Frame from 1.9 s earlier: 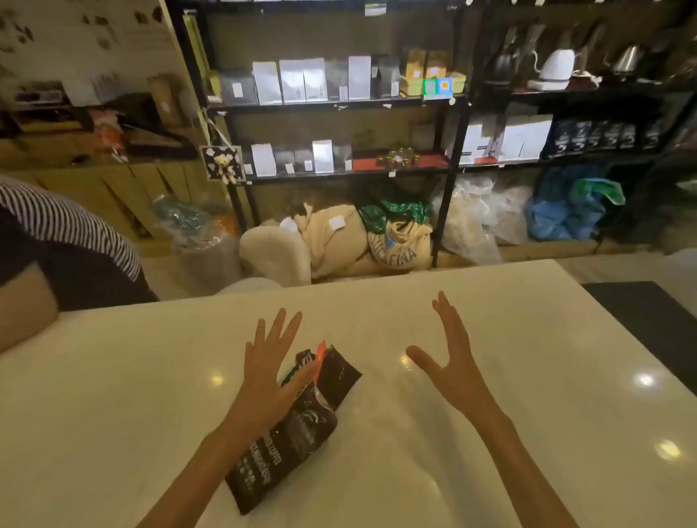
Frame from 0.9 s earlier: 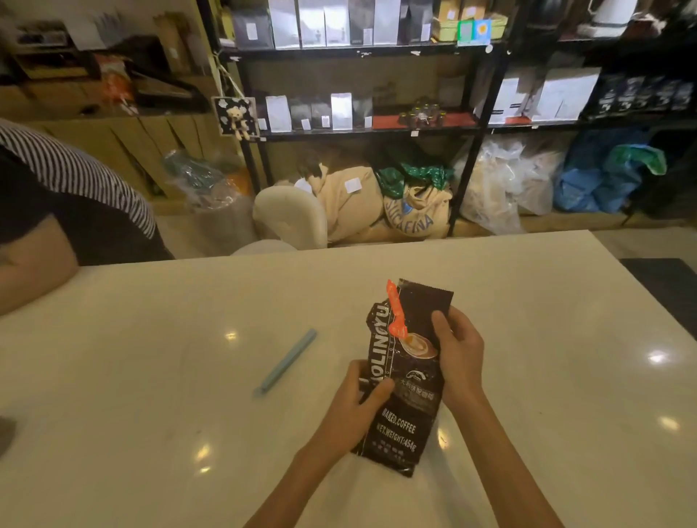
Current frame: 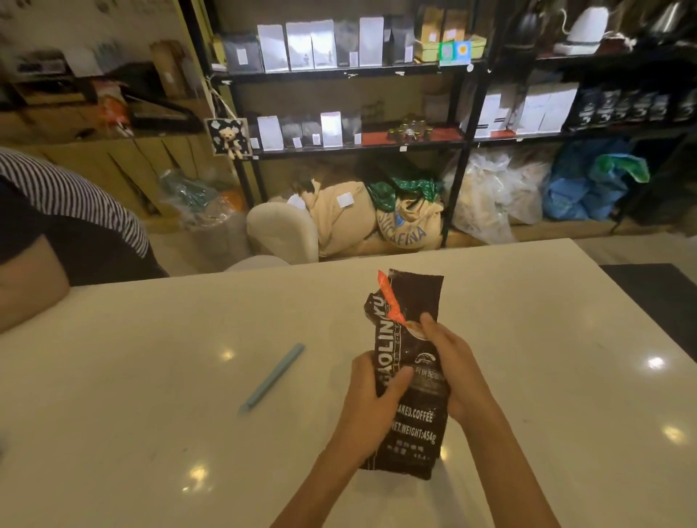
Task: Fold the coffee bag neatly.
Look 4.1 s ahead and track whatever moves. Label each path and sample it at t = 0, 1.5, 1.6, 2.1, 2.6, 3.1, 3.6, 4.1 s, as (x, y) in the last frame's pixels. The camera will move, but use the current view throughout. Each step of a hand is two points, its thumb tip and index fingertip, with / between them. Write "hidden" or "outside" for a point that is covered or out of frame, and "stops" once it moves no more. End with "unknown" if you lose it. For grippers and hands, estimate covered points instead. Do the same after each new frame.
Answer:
dark brown printed coffee bag: (409, 373) (425, 368) (422, 367) (409, 367) (425, 367) (436, 367) (394, 350) (393, 355)
left hand: (409, 365)/(390, 351) (428, 372)/(416, 357) (422, 370)/(409, 355) (410, 367)/(397, 358) (432, 379)/(420, 363) (425, 367)/(427, 358) (380, 348)/(360, 313) (374, 334)/(370, 331)
right hand: (421, 318)/(407, 324) (469, 273)/(471, 259) (452, 261)/(448, 245) (399, 304)/(419, 292) (397, 287)/(408, 291) (385, 262)/(397, 277) (414, 346)/(419, 317) (414, 335)/(413, 337)

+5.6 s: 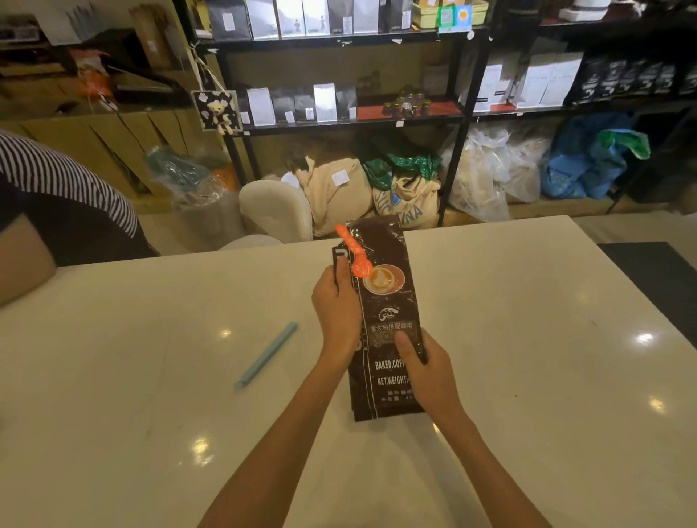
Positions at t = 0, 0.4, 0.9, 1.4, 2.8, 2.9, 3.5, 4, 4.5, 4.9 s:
dark brown printed coffee bag: (382, 319) (367, 293) (375, 304) (374, 305) (385, 297) (386, 307) (401, 308) (398, 308) (391, 331) (388, 337)
left hand: (339, 255)/(355, 280) (305, 242)/(331, 257) (320, 250)/(346, 267) (315, 256)/(338, 272) (317, 242)/(337, 265) (320, 253)/(339, 276) (352, 258)/(368, 292) (358, 326)/(367, 332) (371, 313)/(382, 315) (382, 331)/(382, 293)
right hand: (397, 334)/(393, 335) (399, 363)/(419, 338) (401, 355)/(403, 327) (398, 390)/(413, 361) (434, 379)/(445, 392) (443, 374)/(455, 394) (438, 369)/(446, 350) (420, 320)/(410, 332) (409, 315)/(398, 315) (400, 331)/(406, 297)

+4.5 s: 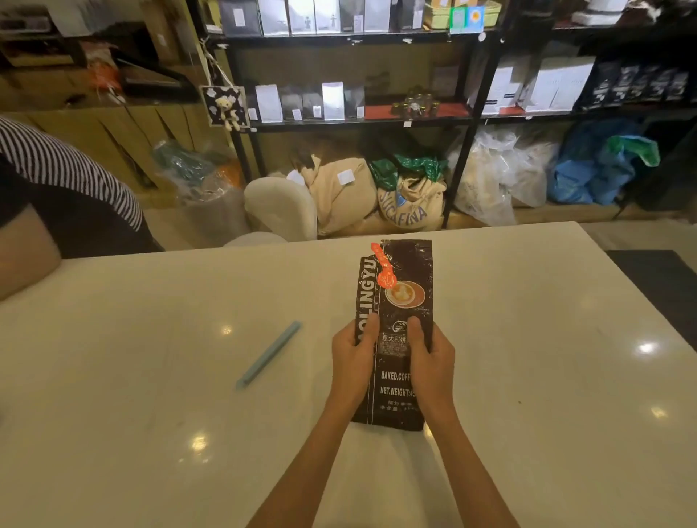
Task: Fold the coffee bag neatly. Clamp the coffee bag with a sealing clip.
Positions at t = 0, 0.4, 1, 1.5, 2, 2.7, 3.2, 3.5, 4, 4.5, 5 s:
dark brown printed coffee bag: (395, 334) (392, 340) (395, 370) (395, 353) (410, 367) (410, 383) (392, 367) (375, 385) (247, 428) (318, 394) (429, 397)
light blue sealing clip: (269, 355) (269, 355) (269, 355) (269, 355) (269, 355) (269, 355) (269, 355) (269, 355) (272, 348) (377, 328) (453, 382)
left hand: (376, 315)/(387, 318) (387, 334)/(388, 296) (391, 348)/(388, 313) (384, 318)/(382, 319) (394, 310)/(403, 318) (384, 335)/(399, 338) (355, 319)/(368, 322) (347, 351)/(356, 355) (208, 407)/(193, 392) (299, 361)/(313, 363) (422, 356)/(429, 365)
right hand: (415, 318)/(403, 318) (405, 335)/(412, 300) (413, 341)/(417, 320) (422, 317)/(425, 314) (431, 317)/(430, 320) (435, 332)/(430, 333) (419, 334)/(415, 324) (397, 346)/(391, 354) (289, 348)/(271, 329) (405, 341)/(390, 339) (452, 394)/(451, 387)

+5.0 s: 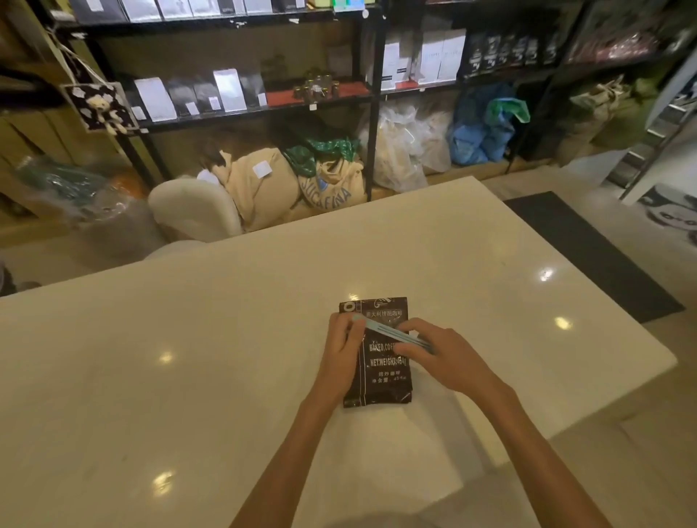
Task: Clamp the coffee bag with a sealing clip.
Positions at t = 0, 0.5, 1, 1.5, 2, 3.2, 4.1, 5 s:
dark brown printed coffee bag: (376, 353) (397, 342) (381, 339) (371, 343) (385, 346) (383, 348) (377, 344) (377, 347)
light blue sealing clip: (392, 332) (422, 321) (403, 320) (452, 295) (384, 304) (379, 305) (366, 307) (364, 309)
left hand: (362, 318)/(370, 325) (377, 305)/(390, 312) (355, 293)/(369, 307) (357, 316)/(339, 283) (372, 319)/(326, 291) (369, 320)/(346, 306) (348, 307)/(345, 314) (339, 310)/(342, 305)
right hand: (394, 344)/(393, 339) (417, 332)/(411, 317) (409, 330)/(405, 326) (473, 302)/(469, 298) (400, 307)/(409, 292) (395, 309)/(394, 305) (380, 305)/(380, 303) (379, 307)/(383, 303)

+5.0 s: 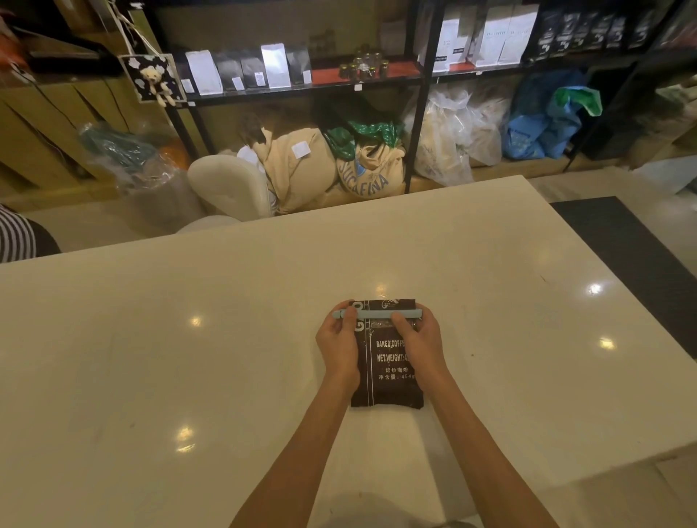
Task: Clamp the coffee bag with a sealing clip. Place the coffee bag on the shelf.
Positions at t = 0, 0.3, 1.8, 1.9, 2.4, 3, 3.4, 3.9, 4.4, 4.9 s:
dark brown printed coffee bag: (387, 354) (391, 344) (332, 360) (332, 364) (453, 419) outside outside outside outside outside
light blue sealing clip: (377, 314) (384, 304) (324, 307) (328, 310) (464, 358) outside outside outside outside outside
left hand: (352, 309)/(356, 305) (383, 315)/(362, 296) (306, 326)/(317, 331) (308, 328)/(319, 333) (439, 371)/(443, 377) outside outside outside outside outside
right hand: (394, 312)/(400, 307) (404, 300)/(410, 299) (377, 326)/(342, 332) (374, 337)/(345, 335) (502, 425)/(476, 412) outside outside outside outside outside

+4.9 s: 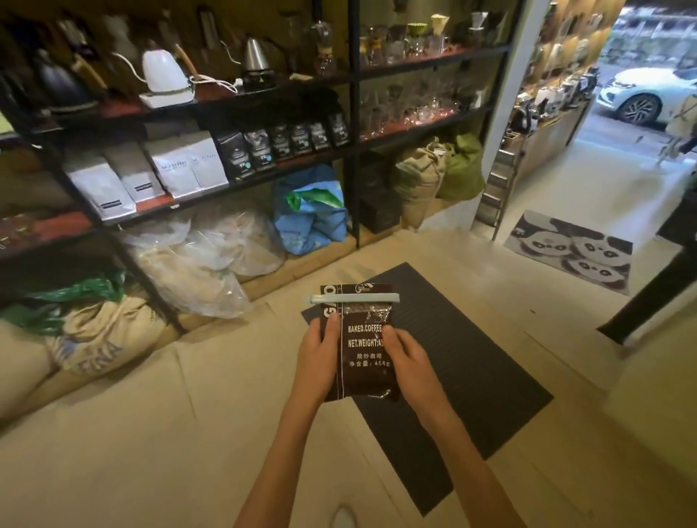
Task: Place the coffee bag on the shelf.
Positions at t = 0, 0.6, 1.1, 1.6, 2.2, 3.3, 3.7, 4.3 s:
dark brown printed coffee bag: (360, 341) (216, 257) (119, 237) outside outside outside outside outside
light blue sealing clip: (355, 298) (204, 229) (96, 219) outside outside outside outside outside
left hand: (336, 314)/(344, 319) (191, 246)/(202, 249) (90, 234)/(102, 238) outside outside outside outside outside
right hand: (386, 330)/(377, 328) (230, 244)/(228, 252) (123, 212)/(122, 204) outside outside outside outside outside

